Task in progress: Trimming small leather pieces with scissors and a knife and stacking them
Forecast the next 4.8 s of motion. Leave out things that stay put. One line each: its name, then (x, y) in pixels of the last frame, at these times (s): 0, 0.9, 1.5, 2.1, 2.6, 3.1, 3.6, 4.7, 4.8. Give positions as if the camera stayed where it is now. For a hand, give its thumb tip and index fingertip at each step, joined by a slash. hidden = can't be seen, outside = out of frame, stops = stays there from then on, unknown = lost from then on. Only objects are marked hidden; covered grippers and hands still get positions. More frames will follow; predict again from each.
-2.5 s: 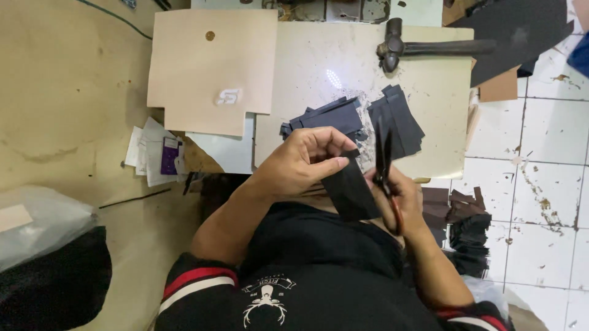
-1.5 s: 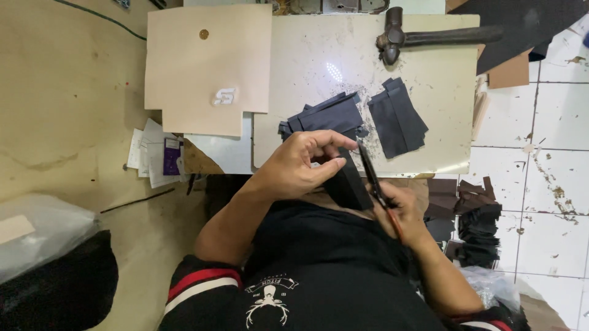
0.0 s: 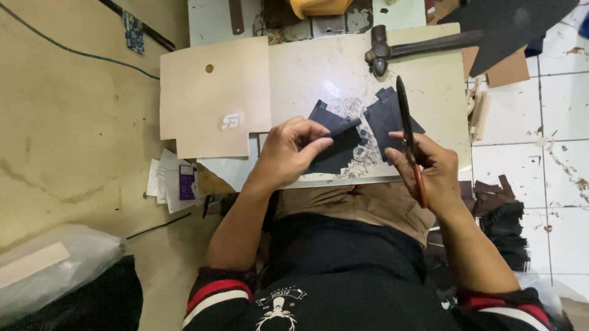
large scissors with red-brown handles: (410, 152) (383, 168) (421, 187) (413, 184) (413, 185) (376, 162) (387, 174) (378, 205) (383, 196)
small black leather piece: (337, 144) (350, 197) (352, 189) (358, 191) (358, 191) (359, 185) (352, 197) (349, 190) (347, 190)
left hand: (330, 143)/(328, 137) (355, 174)/(359, 174) (348, 169)/(348, 167) (354, 170)/(354, 170) (354, 169)/(354, 172) (356, 173)/(359, 166) (344, 168)/(350, 156) (343, 169)/(351, 153) (338, 167)/(348, 151)
right hand: (389, 151)/(392, 137) (366, 172)/(368, 179) (410, 194)/(416, 176) (423, 185)/(419, 172) (426, 198)/(421, 183) (353, 165)/(360, 155) (368, 179)/(371, 173) (363, 206)/(362, 205) (368, 198)/(367, 200)

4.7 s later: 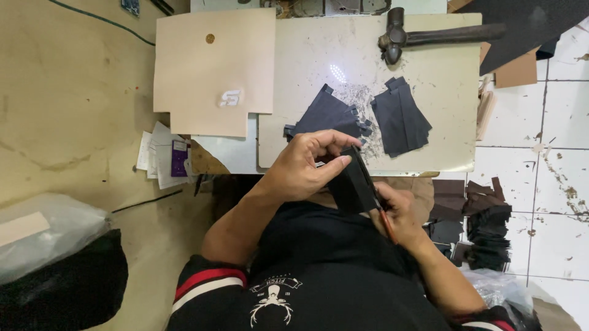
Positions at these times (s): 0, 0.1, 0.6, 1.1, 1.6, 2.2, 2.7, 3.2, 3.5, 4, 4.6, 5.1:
large scissors with red-brown handles: (378, 200) (385, 191) (405, 158) (420, 141) (413, 166) (411, 169) (408, 170) (407, 164) (378, 158) (374, 197) (373, 201) (381, 191)
small black leather piece: (352, 182) (350, 182) (373, 144) (397, 117) stops
small black leather piece: (327, 114) (327, 114) (327, 114) (329, 114) (348, 164) (349, 177) (347, 177) (357, 171) (352, 172) (347, 189) (345, 188) (341, 186)
left hand: (348, 160)/(358, 144) (343, 157)/(355, 141) (319, 115)/(316, 112) (325, 106)/(317, 101) (346, 143)/(347, 139) (352, 150)/(353, 152) (351, 152)/(352, 154) (354, 148)/(355, 145) (346, 161)/(348, 133) (344, 161)/(353, 144) (343, 160)/(353, 145) (338, 162)/(347, 149)
right hand: (363, 199)/(361, 197) (369, 191)/(367, 193) (387, 157)/(388, 158) (400, 140)/(410, 133) (418, 171)/(419, 152) (425, 163)/(418, 156) (415, 182)/(412, 159) (374, 169)/(386, 153) (354, 155)/(359, 151) (358, 199)/(357, 199) (358, 201)/(359, 202) (365, 194)/(359, 196)

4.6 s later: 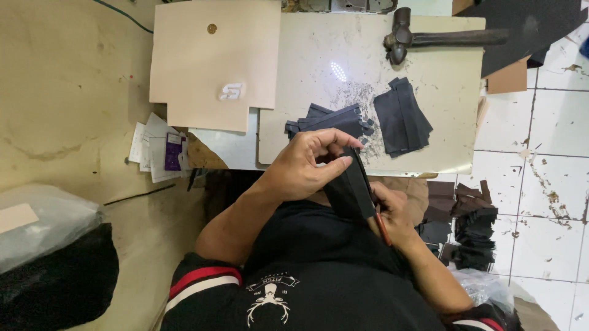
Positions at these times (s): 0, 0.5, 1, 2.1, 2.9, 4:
large scissors with red-brown handles: (375, 200) (383, 190) (425, 133) (403, 156) (404, 165) (410, 170)
small black leather piece: (350, 187) (344, 184) (396, 122) (405, 115) stops
small black leather piece: (335, 120) (335, 120) (344, 119) (315, 118) (339, 161) (346, 174)
left hand: (348, 157)/(358, 143) (343, 160)/(352, 147) (342, 118)/(336, 109) (306, 96)/(309, 96) (336, 138)/(337, 133) (350, 147)/(351, 146)
right hand: (359, 200)/(359, 200) (367, 193)/(361, 194) (413, 137)/(421, 137) (402, 160)/(407, 143) (405, 168)/(408, 152) (419, 177)/(417, 157)

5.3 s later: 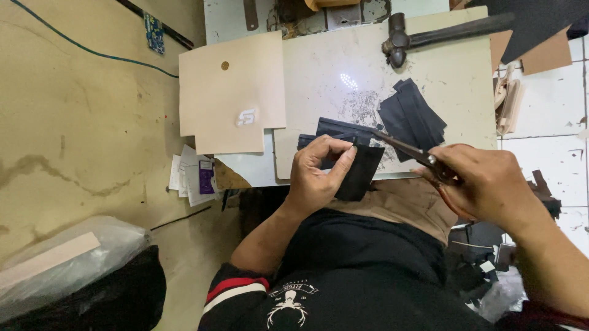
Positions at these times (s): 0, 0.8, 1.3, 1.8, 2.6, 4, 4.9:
large scissors with red-brown handles: (433, 163) (398, 163) (391, 199) (390, 203) (424, 147) (420, 167) (421, 165)
small black leather piece: (361, 172) (362, 186) (362, 193) (359, 191) (393, 141) (410, 119) (410, 119)
small black leather piece: hidden (312, 141) (312, 141) (312, 141) (338, 145) (348, 175) (349, 181)
left hand: (352, 150)/(353, 155) (358, 163)/(362, 151) (356, 164)/(363, 144) (354, 167)/(362, 151) (342, 143)/(333, 133) (344, 152)/(347, 145) (349, 156)/(350, 156)
right hand: (420, 176)/(430, 159) (374, 156)/(381, 147) (374, 202)/(376, 200) (377, 204)/(373, 200) (411, 155)/(413, 153) (428, 167)/(426, 151) (432, 166)/(427, 149)

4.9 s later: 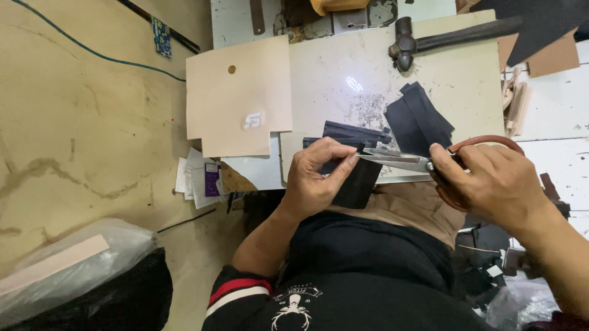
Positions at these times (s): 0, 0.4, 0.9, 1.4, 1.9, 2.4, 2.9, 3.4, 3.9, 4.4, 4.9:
large scissors with red-brown handles: (429, 165) (429, 166) (427, 165) (384, 156) (397, 204) (396, 205) (406, 190) (452, 134) (413, 152) (433, 140) (456, 150)
small black leather piece: (357, 181) (357, 183) (365, 174) (355, 186) (349, 189) (346, 192) (355, 185) (410, 123) (401, 120) stops
small black leather piece: hidden hidden hidden (317, 142) (317, 142) (317, 142) (317, 142) (352, 145) (365, 167) (375, 166) (374, 145)
left hand: (356, 156)/(358, 156) (358, 159)/(358, 157) (358, 154)/(356, 158) (363, 160)/(368, 149) (359, 165)/(365, 142) (357, 166)/(365, 151) (358, 162)/(364, 153) (347, 146)/(342, 139) (360, 160)/(360, 152) (343, 161)/(346, 151) (341, 153)/(340, 142)
right hand: (440, 167)/(434, 150) (438, 176)/(431, 155) (399, 176)/(411, 155) (367, 152)/(373, 147) (377, 208)/(384, 209) (383, 204)/(384, 204) (391, 193)/(386, 191) (434, 133)/(449, 129) (390, 153)/(391, 151) (414, 146)/(414, 150) (438, 151)/(432, 154)

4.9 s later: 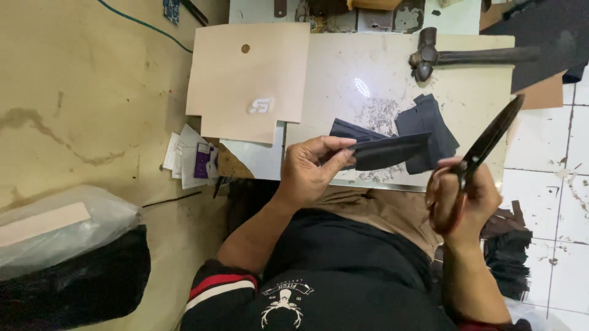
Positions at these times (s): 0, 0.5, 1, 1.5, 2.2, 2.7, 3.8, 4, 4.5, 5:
large scissors with red-brown handles: (465, 168) (380, 213) (379, 209) (378, 203) (407, 156) (392, 206) (393, 214) (395, 210) (410, 205) (462, 152)
small black leather piece: (390, 152) (403, 155) (408, 151) (399, 148) (366, 191) (363, 196) (368, 197) (366, 196) (370, 189) (424, 135)
left hand: (352, 155)/(354, 143) (359, 154)/(363, 144) (358, 153)/(363, 145) (358, 146)/(362, 139) (363, 176)/(368, 156) (367, 175)/(370, 154) (371, 178)/(374, 156) (370, 176)/(373, 155) (369, 170)/(374, 149) (354, 147)/(350, 138)
right hand: (447, 167)/(440, 169) (399, 216)/(360, 223) (395, 211)/(358, 219) (388, 203)/(362, 214) (372, 164)/(381, 154) (374, 207)/(382, 201) (378, 215)/(379, 214) (384, 208)/(382, 210) (387, 205)/(391, 203) (445, 147)/(458, 151)

